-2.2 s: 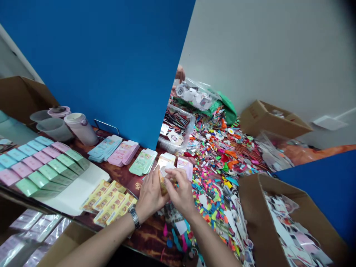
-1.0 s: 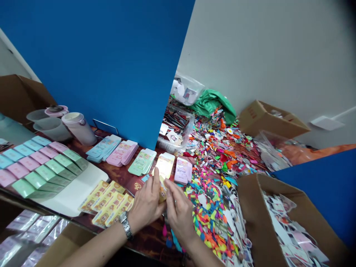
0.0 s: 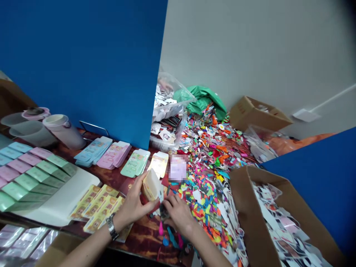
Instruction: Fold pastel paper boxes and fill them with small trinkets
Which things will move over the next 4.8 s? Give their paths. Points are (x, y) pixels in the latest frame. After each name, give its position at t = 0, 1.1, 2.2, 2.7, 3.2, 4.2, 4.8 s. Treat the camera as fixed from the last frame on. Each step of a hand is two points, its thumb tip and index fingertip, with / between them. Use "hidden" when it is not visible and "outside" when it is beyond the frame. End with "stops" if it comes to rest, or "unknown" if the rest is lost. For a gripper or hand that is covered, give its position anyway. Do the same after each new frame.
yellow paper box: (151, 187) (160, 192) (160, 190) (165, 185) (163, 188) (162, 223) (149, 192)
small dark card: (163, 210) (168, 185) (163, 186) hidden hidden hidden hidden
shiny gold trinket: hidden hidden (193, 156) (199, 155) (172, 180) hidden hidden
left hand: (155, 196)/(148, 173) (164, 197)/(160, 180) (163, 196)/(158, 178) (169, 192)/(163, 176) (164, 195)/(162, 175) (156, 238)/(163, 204) (149, 198)/(148, 177)
right hand: (165, 222)/(163, 202) (174, 193)/(169, 186) (191, 159)/(191, 154) (191, 156)/(192, 154) (175, 180)/(170, 177) (138, 181)/(138, 181) (164, 180)/(161, 170)

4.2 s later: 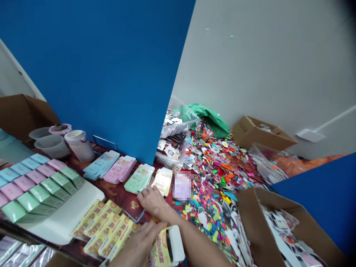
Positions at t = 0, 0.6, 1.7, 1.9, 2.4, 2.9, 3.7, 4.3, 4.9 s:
yellow paper box: (165, 248) (154, 210) (159, 217) (161, 216) (160, 218) (162, 220) (161, 223) (160, 232) (157, 238)
left hand: outside/(167, 225) (153, 218)/(153, 194) (159, 226)/(157, 199) (160, 224)/(159, 195) (158, 225)/(156, 194) (159, 230)/(159, 198) (155, 230)/(163, 205) (153, 238)/(156, 209) (155, 248)/(151, 217)
right hand: (142, 198)/(141, 198) (170, 198)/(167, 187) (171, 218)/(164, 209) (171, 213)/(165, 208) (167, 228)/(165, 209) (164, 232)/(165, 212) (168, 228)/(164, 210) (170, 229)/(161, 211) (169, 234)/(160, 211)

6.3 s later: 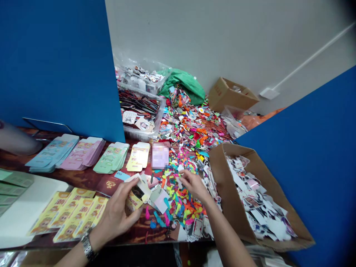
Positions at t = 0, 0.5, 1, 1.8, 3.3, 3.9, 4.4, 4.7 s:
yellow paper box: (137, 196) (140, 195) (144, 195) (140, 196) (134, 194) (132, 204) (113, 225) (102, 224)
row of yellow paper boxes: (71, 214) (71, 214) (71, 214) (71, 214) (71, 214) (71, 214) (82, 219) (76, 224)
small white trinket: (179, 179) (179, 176) (149, 187) (143, 181) hidden hidden hidden hidden
left hand: (138, 202)/(137, 179) (142, 201)/(143, 177) (141, 201)/(147, 178) (140, 200)/(145, 184) (138, 199)/(127, 173) (128, 218)/(127, 190) (74, 213)/(62, 194) (63, 219)/(58, 197)
right hand: (181, 177)/(179, 176) (178, 177)/(180, 181) (149, 189)/(145, 189) (151, 191)/(144, 185) (140, 202)/(133, 185) (136, 209)/(128, 197) (120, 224)/(119, 204) (106, 226)/(110, 201)

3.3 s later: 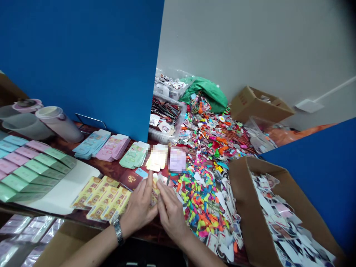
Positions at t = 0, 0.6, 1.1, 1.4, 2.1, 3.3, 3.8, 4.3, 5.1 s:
yellow paper box: (155, 191) (153, 200) (134, 216) (126, 212) (133, 208) (74, 163) (77, 162) stops
row of yellow paper boxes: (103, 200) (103, 200) (109, 204) (104, 208) (107, 215) (40, 184) (45, 185) stops
lilac paper box: (177, 159) (177, 159) (177, 159) (177, 159) (177, 159) (177, 159) (178, 160) (175, 160) (167, 178)
left hand: (158, 197)/(151, 171) (147, 213)/(150, 185) (106, 196)/(98, 179) (97, 199)/(94, 180) (102, 229)/(107, 205) unknown
right hand: (160, 199)/(156, 182) (156, 205)/(150, 193) (139, 216)/(139, 197) (128, 215)/(132, 193) (129, 223)/(123, 206) (79, 182)/(75, 159) (179, 152)/(180, 144) (175, 161)/(175, 148) (178, 182)/(178, 175)

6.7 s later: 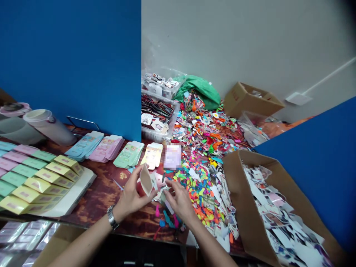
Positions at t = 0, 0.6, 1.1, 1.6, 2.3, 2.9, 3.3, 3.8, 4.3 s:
lilac paper box: (146, 182) (145, 196) (132, 183) (138, 186) (135, 186) (148, 199) (152, 203) (147, 190) (155, 193)
red card with gold emblem: (145, 189) (145, 189) (145, 189) (145, 189) (157, 196) (163, 185) (157, 184) (168, 180) (161, 187)
left hand: (155, 189)/(146, 166) (145, 209)/(144, 187) (135, 193)/(131, 174) (142, 199)/(139, 178) (141, 198)/(136, 175) (148, 217)/(150, 188) (153, 223)/(155, 193) (152, 200)/(147, 183) (155, 199)/(152, 183)
right hand: (164, 191)/(162, 183) (155, 197)/(155, 182) (150, 195)/(149, 177) (152, 206)/(151, 185) (159, 192)/(159, 180) (167, 178)/(166, 182) (162, 181)/(164, 183) (181, 175)/(180, 174) (169, 185)/(163, 180)

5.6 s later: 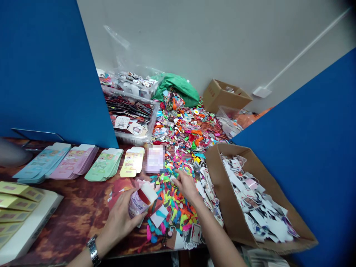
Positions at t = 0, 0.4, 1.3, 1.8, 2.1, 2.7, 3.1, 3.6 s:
lilac paper box: (141, 201) (145, 193) (150, 190) (151, 191) (151, 192) (152, 192) (150, 188) (142, 181)
red card with gold emblem: (144, 197) (148, 190) (151, 185) (153, 187) (153, 188) (155, 188) (152, 184) (143, 177)
small pink charm: hidden hidden hidden (177, 146) (179, 146) (185, 137) (179, 138) (154, 154)
left hand: (143, 208)/(138, 190) (145, 201)/(141, 184) (150, 198)/(145, 179) (152, 199)/(147, 179) (154, 200)/(149, 180) (154, 201)/(149, 180) (150, 197)/(145, 177) (143, 188)/(136, 172)
right hand: (175, 178)/(175, 174) (177, 176)/(179, 181) (172, 161)/(169, 162) (177, 148)/(177, 146) (179, 147)/(180, 147) (187, 135)/(184, 136) (182, 136)/(178, 137) (158, 150)/(153, 151)

